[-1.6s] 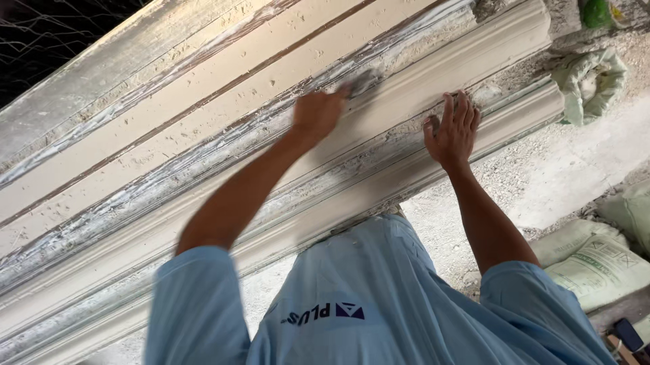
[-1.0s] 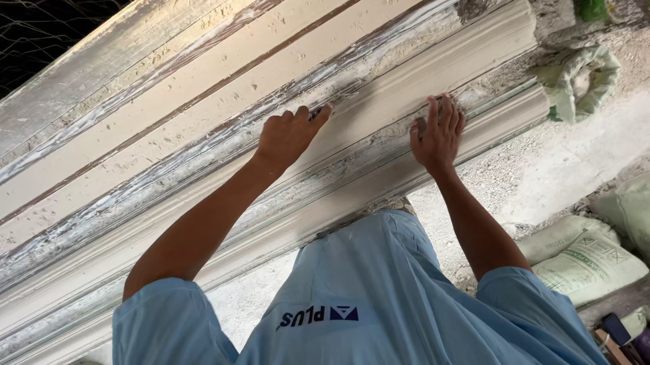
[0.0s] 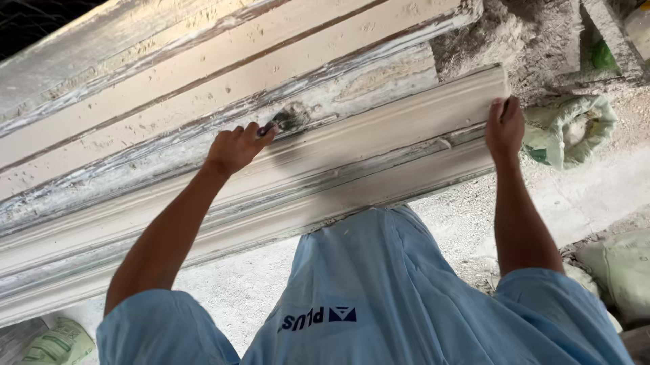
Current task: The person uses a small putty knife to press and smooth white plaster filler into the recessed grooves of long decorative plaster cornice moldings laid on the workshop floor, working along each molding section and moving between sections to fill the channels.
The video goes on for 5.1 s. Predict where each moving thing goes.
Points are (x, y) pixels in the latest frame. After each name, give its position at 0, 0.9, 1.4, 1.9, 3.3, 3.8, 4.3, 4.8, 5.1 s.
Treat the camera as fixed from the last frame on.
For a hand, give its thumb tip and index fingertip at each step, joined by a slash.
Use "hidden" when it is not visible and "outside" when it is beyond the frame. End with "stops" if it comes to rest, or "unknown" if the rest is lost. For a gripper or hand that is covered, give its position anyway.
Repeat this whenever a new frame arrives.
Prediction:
small putty knife with dark handle: (276, 124) (378, 85) (345, 112) (433, 79) (208, 241) (122, 307) (31, 308) outside outside
wide long plaster cornice molding: (239, 180) (264, 164) (266, 160) (282, 156) (22, 233) stops
left hand: (273, 135)/(288, 122) (367, 101)/(383, 79) (331, 121)/(341, 110) (403, 82)/(402, 82) (219, 245)/(216, 243) (120, 311)/(140, 303) (8, 322)/(27, 309) outside outside
right hand: (495, 89)/(501, 103) (484, 101)/(495, 107) (485, 91)/(493, 99) (484, 92)/(492, 95) (358, 64)/(368, 39) (131, 264)/(137, 258) (39, 309)/(32, 299) outside outside

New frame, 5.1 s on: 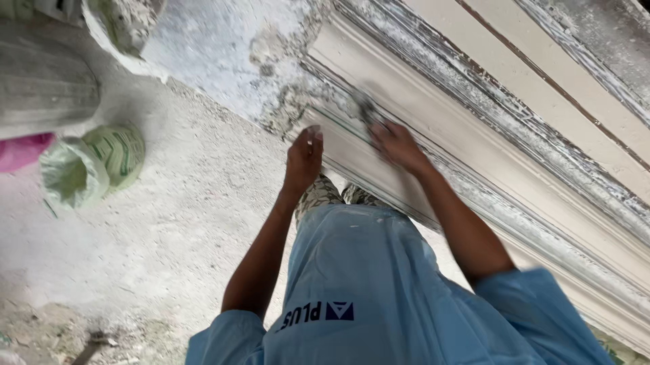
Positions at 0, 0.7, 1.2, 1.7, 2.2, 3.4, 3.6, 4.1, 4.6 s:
small putty knife with dark handle: (370, 114) (361, 122) (461, 193) (467, 191) (534, 232) outside outside outside outside
left hand: (321, 138)/(321, 130) (336, 135)/(347, 118) (445, 197)/(448, 194) (453, 198)/(456, 195) (519, 236)/(523, 233) (640, 321)/(643, 316) outside (645, 323)/(643, 316) outside
right hand: (367, 121)/(364, 128) (410, 182)/(406, 171) (449, 236)/(482, 239) (455, 234)/(488, 247) (500, 308)/(514, 304) (615, 357)/(620, 353) outside outside outside

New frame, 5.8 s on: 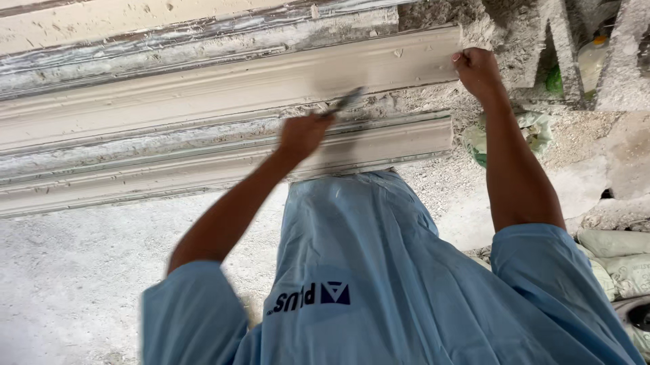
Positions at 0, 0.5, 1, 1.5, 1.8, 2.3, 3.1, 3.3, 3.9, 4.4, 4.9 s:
small putty knife with dark handle: (339, 104) (428, 106) (269, 127) (249, 131) (325, 118) (407, 107) (188, 190) (144, 224) (20, 269) outside outside
wide long plaster cornice molding: (193, 98) (201, 91) (188, 96) (198, 82) (199, 79) (202, 79) outside stops
left hand: (339, 118)/(348, 109) (417, 115)/(415, 107) (258, 140)/(269, 125) (251, 153)/(261, 134) (308, 134)/(318, 120) (396, 118)/(406, 105) (204, 204)/(193, 195) (157, 226)/(152, 221) (12, 271)/(32, 260) outside outside
right hand: (443, 42)/(444, 57) (451, 41)/(452, 60) (453, 50)/(447, 61) (473, 16)/(478, 47) (474, 10)/(481, 43) (468, 16)/(471, 47) (331, 58)/(332, 41) (193, 141)/(199, 139) (42, 265)/(19, 255) outside outside

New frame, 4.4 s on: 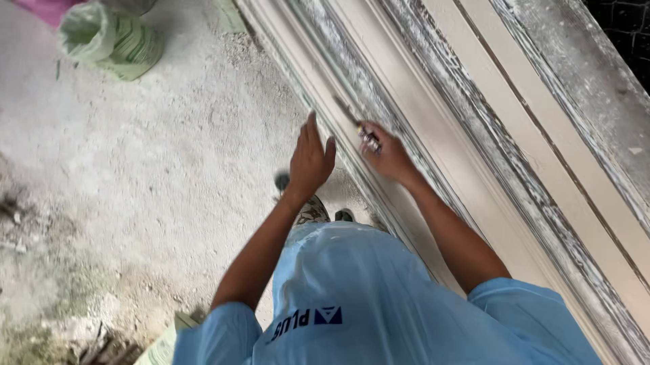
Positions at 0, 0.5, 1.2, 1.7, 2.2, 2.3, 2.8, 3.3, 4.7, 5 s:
small putty knife with dark handle: (360, 125) (359, 78) (308, 12) (311, 9) outside (339, 53) (369, 101) (334, 48) (477, 261) (456, 219)
left hand: (334, 136)/(314, 110) (344, 79)/(347, 71) (304, 32)/(302, 12) (297, 23)/(303, 28) outside/(309, 5) (323, 38)/(335, 49) (352, 86)/(367, 95) (327, 45)/(342, 50) (470, 250)/(471, 249) (449, 217)/(457, 215)
right hand: (359, 145)/(358, 122) (356, 88)/(361, 74) (305, 18)/(310, 12) (299, 73)/(314, 48) (386, 193)/(405, 195) (384, 189)/(403, 194) (396, 193)/(411, 204) (394, 180)/(410, 190) (441, 242)/(460, 248) (442, 240)/(458, 245)

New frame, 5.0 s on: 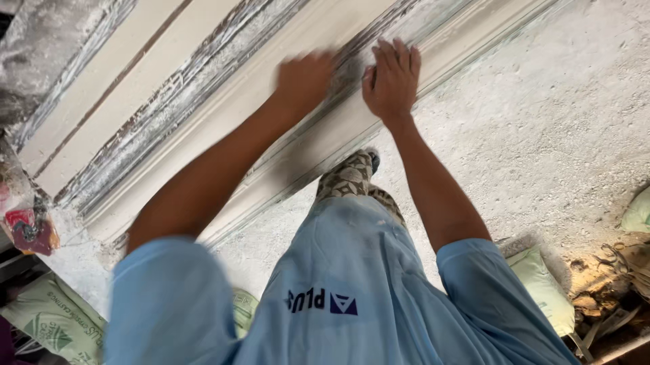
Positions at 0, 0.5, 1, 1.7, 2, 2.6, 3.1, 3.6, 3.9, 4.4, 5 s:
small putty knife with dark handle: (337, 59) (391, 5) outside (400, 26) outside outside outside outside outside outside outside
left hand: (334, 69)/(333, 56) outside outside (393, 45)/(408, 9) outside outside outside outside outside outside outside
right hand: (369, 64)/(375, 42) (373, 81)/(372, 65) outside outside outside outside outside outside outside outside outside

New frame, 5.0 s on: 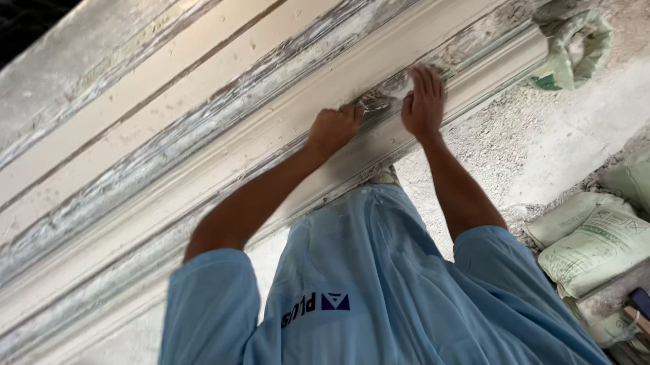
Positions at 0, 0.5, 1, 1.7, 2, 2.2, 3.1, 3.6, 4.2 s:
small putty knife with dark handle: (364, 103) (426, 55) (438, 63) (405, 91) (359, 115) (378, 97) (383, 93) (416, 62) (391, 93)
wide long plaster cornice molding: (223, 154) (223, 154) (223, 154) (223, 154) (292, 103) (290, 110) (289, 110) (299, 94) (254, 128)
left hand: (344, 124)/(354, 104) (427, 66)/(416, 50) (440, 65)/(437, 42) (408, 92)/(422, 72) (356, 127)/(371, 107) (376, 112)/(383, 92) (371, 111)/(377, 90) (413, 74)/(422, 55) (381, 112)/(386, 95)
right hand: (409, 81)/(408, 54) (484, 71)/(482, 49) (538, 61)/(538, 44) outside outside outside outside outside outside

